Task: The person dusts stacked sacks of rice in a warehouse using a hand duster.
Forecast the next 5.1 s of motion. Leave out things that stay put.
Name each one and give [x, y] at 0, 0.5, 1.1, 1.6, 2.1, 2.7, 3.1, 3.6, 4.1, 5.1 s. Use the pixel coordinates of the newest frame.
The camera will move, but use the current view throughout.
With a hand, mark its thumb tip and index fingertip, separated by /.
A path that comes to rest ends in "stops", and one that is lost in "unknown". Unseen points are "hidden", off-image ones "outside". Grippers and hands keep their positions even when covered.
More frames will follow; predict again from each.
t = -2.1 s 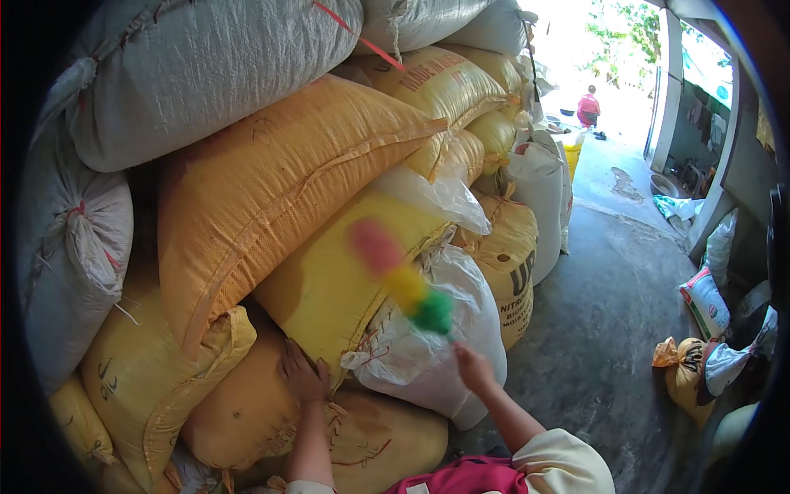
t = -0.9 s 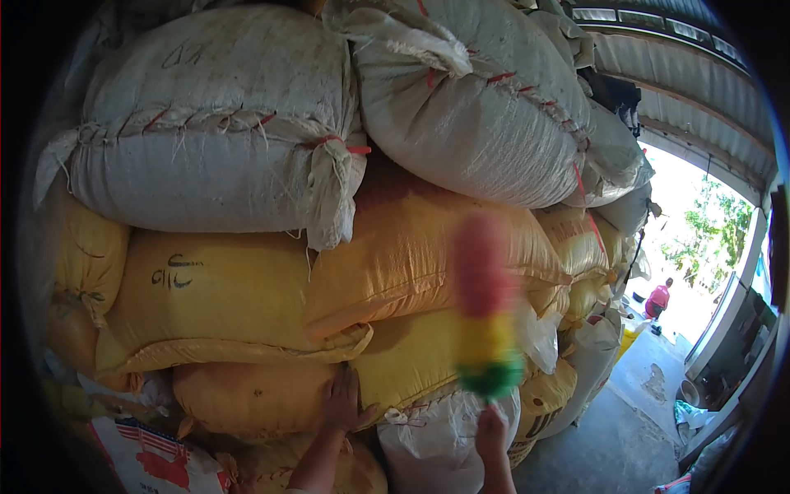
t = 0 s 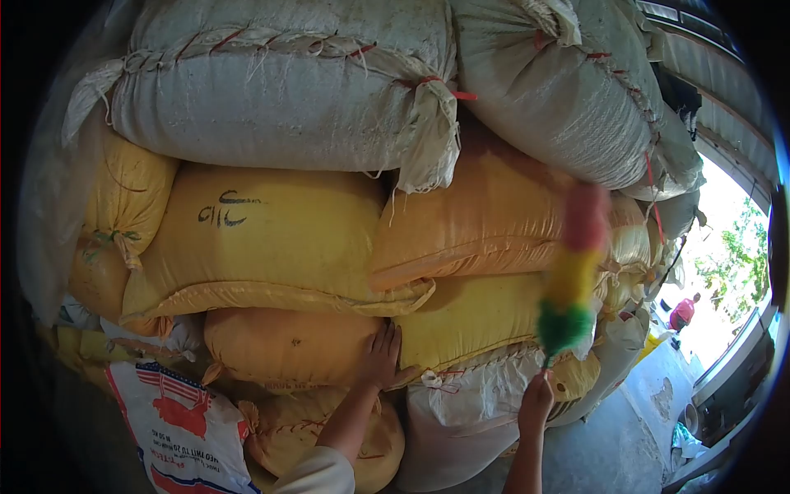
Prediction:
pink, yellow and green hand duster: [573, 279] [514, 201] [587, 284] [632, 302] [630, 260] [649, 270] [654, 274] [663, 237] [652, 272] [587, 325]
right hand: [544, 375]/[532, 389] [575, 328]/[574, 339] [585, 383]/[580, 389] [614, 373]/[604, 382] [643, 330]/[639, 337] [631, 321]/[621, 328] [636, 320]/[630, 324] [663, 298]/[661, 299] [643, 329]/[644, 327] [595, 376]/[592, 383]

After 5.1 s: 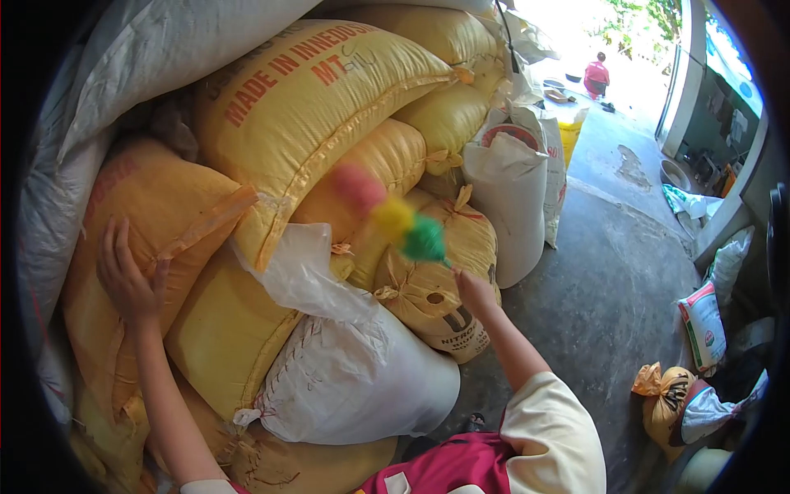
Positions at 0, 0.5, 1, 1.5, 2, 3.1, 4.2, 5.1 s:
pink, yellow and green hand duster: [394, 219] [456, 173] [416, 192] [449, 293] [462, 298] [475, 222] [511, 326] [499, 294]
left hand: [165, 254]/[122, 216] [163, 254]/[123, 217] [163, 254]/[124, 217] [159, 254]/[124, 227] [404, 343]/[405, 326] [400, 340]/[395, 334] [406, 342]/[402, 332] [413, 344]/[410, 316]
right hand: [456, 276]/[462, 283] [460, 241]/[458, 256] [462, 264]/[459, 275] [499, 345]/[503, 348] [519, 345]/[522, 349] [505, 284]/[509, 291] [500, 350]/[496, 355] [497, 334]/[492, 342]

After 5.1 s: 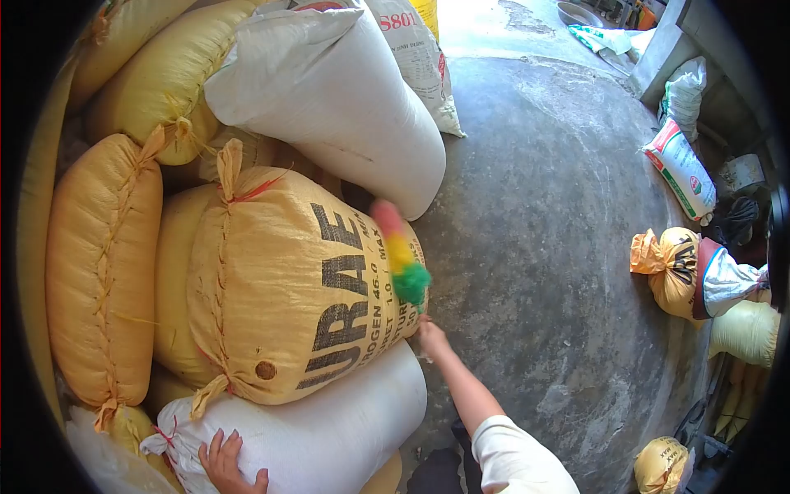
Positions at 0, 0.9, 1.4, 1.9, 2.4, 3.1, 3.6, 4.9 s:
pink, yellow and green hand duster: [400, 254] [373, 300] [442, 261] [433, 352] [421, 359] [394, 393] [334, 414] [408, 365]
left hand: [266, 470]/[236, 437] [265, 465]/[224, 427] [266, 466]/[225, 430] [262, 471]/[226, 439] [261, 474]/[228, 447] [254, 473]/[222, 454] [247, 472]/[225, 454] [261, 463]/[232, 437]
right hand: [422, 318]/[423, 325] [410, 350]/[410, 350] [437, 334]/[434, 343] [424, 379]/[416, 395] [405, 409]/[401, 417] [411, 457]/[411, 460] [407, 452]/[413, 447] [464, 387]/[473, 390]

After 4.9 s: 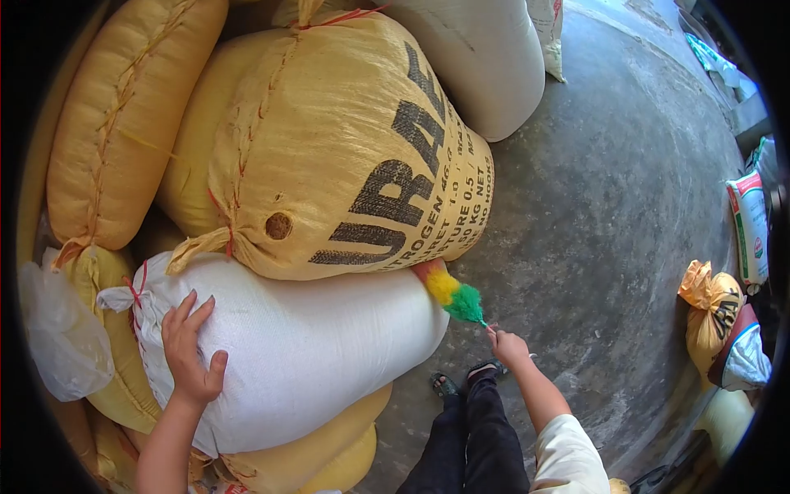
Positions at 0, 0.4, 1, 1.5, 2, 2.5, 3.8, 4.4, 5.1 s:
pink, yellow and green hand duster: [444, 288] [416, 335] [328, 393] [221, 402] [254, 463] [267, 449] [436, 361] [444, 368] [318, 392]
left hand: [226, 351]/[205, 307] [221, 352]/[192, 310] [192, 464]/[163, 455] [186, 441]/[165, 427] [184, 441]/[163, 427] [186, 441]/[164, 424] [192, 436]/[172, 423] [193, 443]/[174, 433] outside
right hand: [495, 335]/[501, 341] [481, 373]/[487, 372] [385, 476]/[393, 472] [311, 480]/[320, 479] outside outside [414, 404]/[409, 405] [424, 416]/[423, 417] [333, 456]/[336, 458]

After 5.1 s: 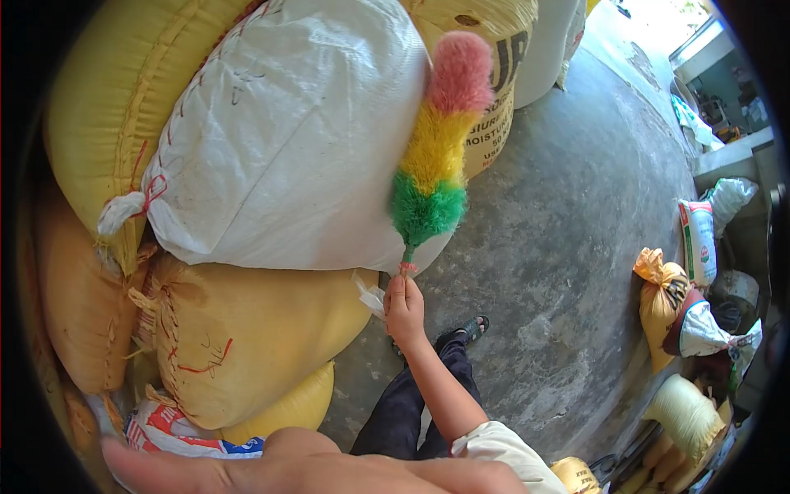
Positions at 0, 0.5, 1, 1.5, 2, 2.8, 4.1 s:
pink, yellow and green hand duster: [438, 148] [455, 229] [455, 223] [438, 223] [480, 146] [543, 78] [338, 273]
left hand: [178, 439]/[279, 488] [142, 387]/[218, 427] [104, 363]/[157, 360] [239, 220]/[201, 192] [222, 222]/[199, 196] [248, 356]/[201, 349] [222, 399]/[209, 407]
right hand: [401, 275]/[392, 293] [429, 292]/[420, 309] [425, 291]/[417, 303] [419, 295]/[418, 293] [469, 273]/[465, 286] [537, 196]/[529, 213] [392, 323]/[394, 315]

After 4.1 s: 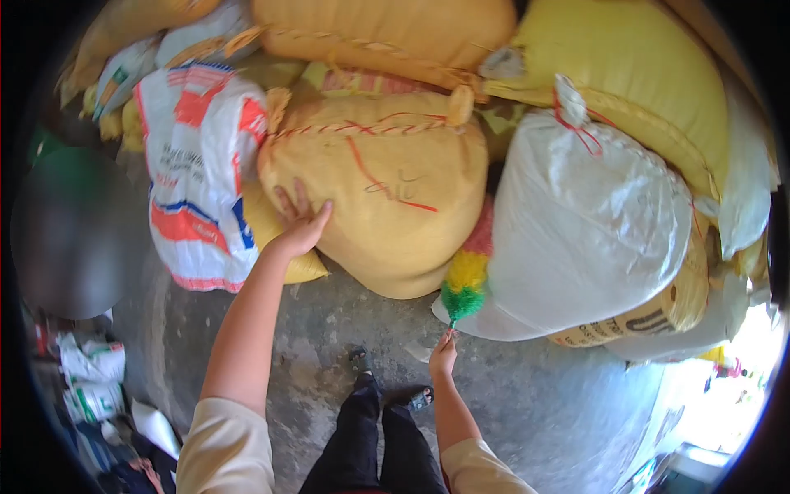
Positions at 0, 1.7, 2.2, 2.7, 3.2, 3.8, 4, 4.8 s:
pink, yellow and green hand duster: [468, 272] [717, 309] [721, 357] hidden hidden hidden hidden hidden
left hand: [332, 204]/[297, 181] [376, 191]/[364, 160] [661, 268]/[663, 229] unknown
right hand: [446, 335]/[447, 332] [695, 363]/[683, 373] [691, 395]/[680, 401] [768, 297]/[762, 296] unknown

